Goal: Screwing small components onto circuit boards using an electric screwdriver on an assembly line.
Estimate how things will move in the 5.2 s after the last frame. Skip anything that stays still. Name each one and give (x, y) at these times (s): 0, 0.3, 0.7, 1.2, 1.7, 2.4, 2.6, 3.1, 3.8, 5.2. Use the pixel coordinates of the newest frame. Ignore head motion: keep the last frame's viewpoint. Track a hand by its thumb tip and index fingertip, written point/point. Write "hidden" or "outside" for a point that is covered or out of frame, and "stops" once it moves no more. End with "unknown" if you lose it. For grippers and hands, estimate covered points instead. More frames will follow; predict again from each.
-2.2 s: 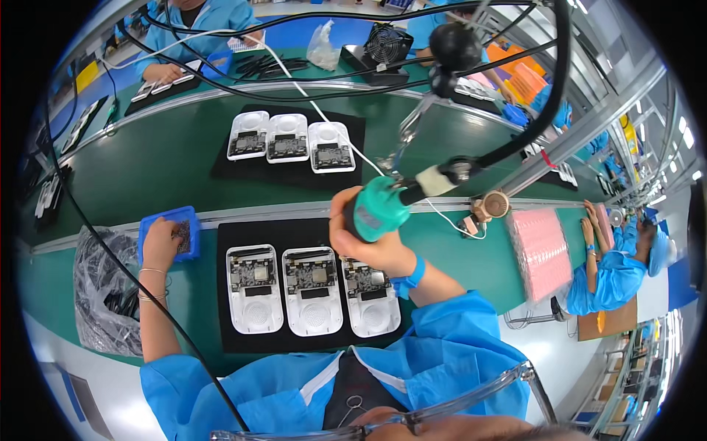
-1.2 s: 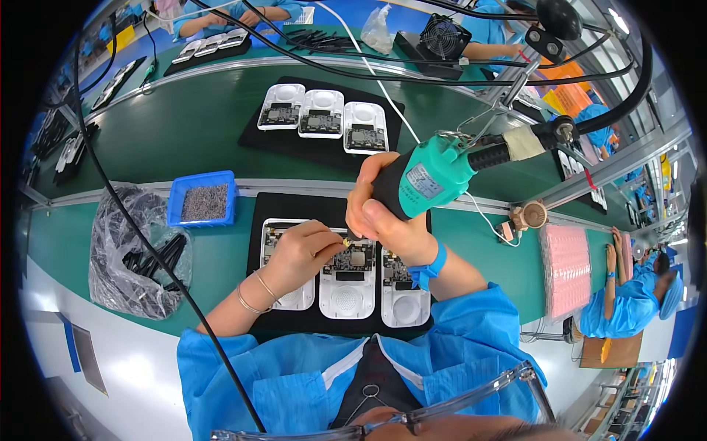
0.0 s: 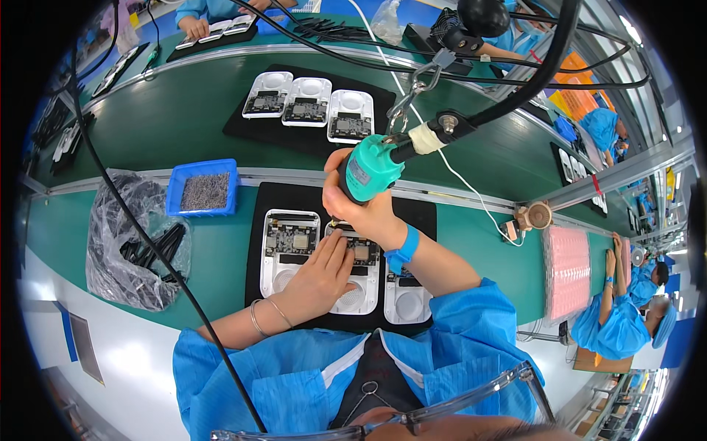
teal and black electric screwdriver: (368, 171) (329, 170) (337, 176) (346, 166) (358, 159) (363, 151) (371, 157) (307, 143) (282, 145) (552, 194)
left hand: (352, 289)/(349, 253) (351, 290)/(349, 253) (350, 287)/(350, 254) (216, 191)/(213, 187) (214, 175)/(208, 182) (306, 242)/(303, 234) (297, 239)/(294, 231) (293, 262)/(286, 236) (300, 268)/(291, 236) (242, 308)/(235, 290)
right hand: (323, 194)/(326, 173) (298, 193)/(306, 183) (305, 201)/(306, 181) (312, 199)/(310, 177) (314, 196)/(313, 166) (303, 182)/(305, 155) (301, 195)/(301, 162) (262, 171)/(265, 146) (248, 172)/(249, 151) (528, 184)/(524, 158)

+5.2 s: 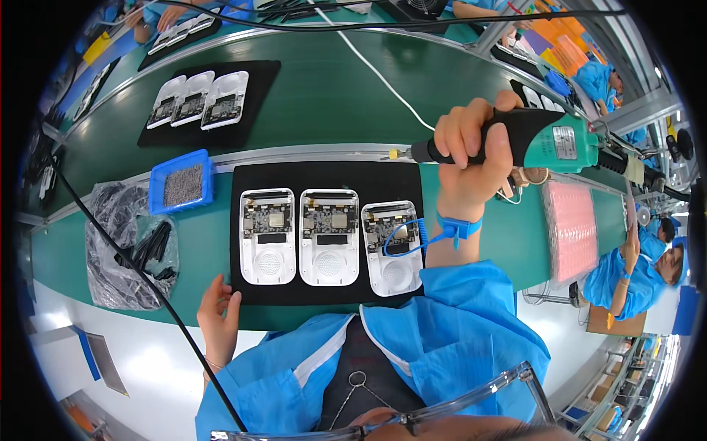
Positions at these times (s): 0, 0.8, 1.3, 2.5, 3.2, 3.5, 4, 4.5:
teal and black electric screwdriver: (536, 141) (585, 284) (591, 282) (570, 268) (572, 314) (561, 299) (540, 277) (542, 275)
black tray with three white circuit board housings: (328, 235) (277, 197) (221, 150) (213, 119) (209, 138) stops
left hand: (230, 296)/(223, 278) (229, 245)/(230, 245) (179, 162)/(181, 164) (190, 150)/(191, 149) (246, 214)/(242, 214) (263, 208)/(259, 208) (447, 276)/(448, 271) (449, 279)/(447, 273)
right hand: (503, 131)/(497, 101) (578, 275)/(583, 254) (578, 279)/(583, 259) (555, 265)/(559, 241) (552, 321)/(568, 300) (539, 308)/(545, 278) (507, 290)/(513, 266) (512, 288)/(517, 265)

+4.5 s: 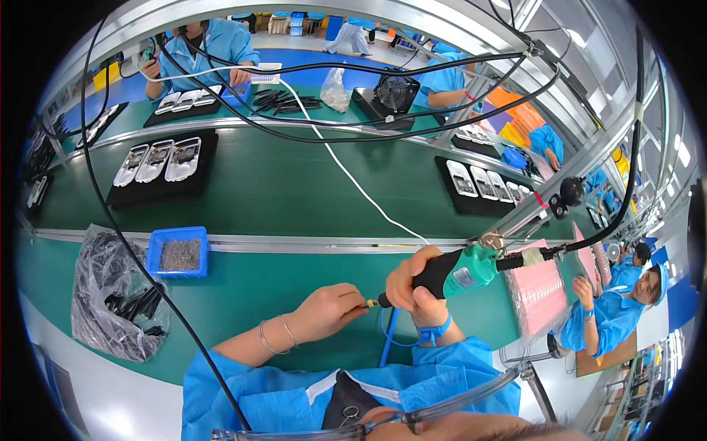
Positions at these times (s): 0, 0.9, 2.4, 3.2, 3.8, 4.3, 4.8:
teal and black electric screwdriver: (453, 275) (454, 289) (562, 349) (566, 333) (572, 329) (573, 326) (570, 317)
black tray with three white circuit board housings: (478, 184) (478, 184) (478, 184) (478, 184) (478, 184) (471, 180) (388, 178)
left hand: (364, 316)/(360, 308) (366, 315)/(364, 307) (346, 250)/(356, 254) (363, 245)/(371, 246) (416, 199)/(415, 199) (431, 202)/(427, 202) (316, 184)/(314, 181)
right hand: (414, 296)/(416, 270) (411, 313)/(416, 288) (528, 364)/(533, 346) (535, 350)/(541, 335) (543, 348)/(547, 331) (547, 345)/(549, 330) (543, 339)/(541, 326)

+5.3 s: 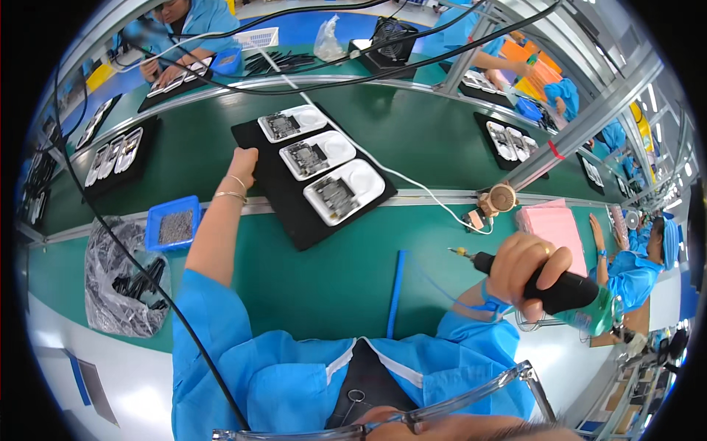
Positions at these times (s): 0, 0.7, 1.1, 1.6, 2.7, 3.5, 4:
teal and black electric screwdriver: (567, 295) (514, 246) (478, 244) (449, 226) (297, 184) (258, 192) (252, 192)
black tray with three white circuit board housings: (315, 165) (301, 275) (303, 288) stops
small black plastic strip: hidden hidden hidden (150, 269) (253, 258) (257, 251) (258, 253)
left hand: (257, 155)/(255, 150) (323, 210)/(342, 189) (264, 251)/(271, 238) (151, 275)/(148, 268) (250, 263)/(250, 255) (258, 260)/(258, 247) (258, 261)/(259, 245)
right hand: (525, 318)/(542, 287) (472, 279)/(477, 231) (439, 277)/(438, 235) (399, 264)/(397, 230) (261, 218)/(259, 196) (232, 219)/(231, 198) (228, 220)/(227, 203)

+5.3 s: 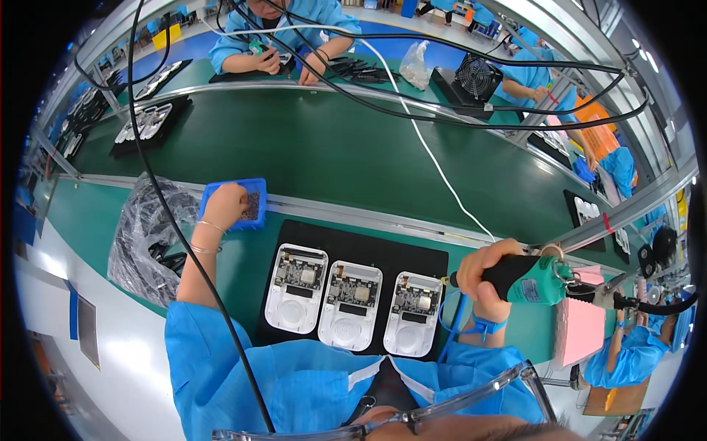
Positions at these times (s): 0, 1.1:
left hand: (245, 208)/(242, 205) (402, 305)/(400, 297)
right hand: (475, 289)/(489, 260) (478, 303)/(477, 270)

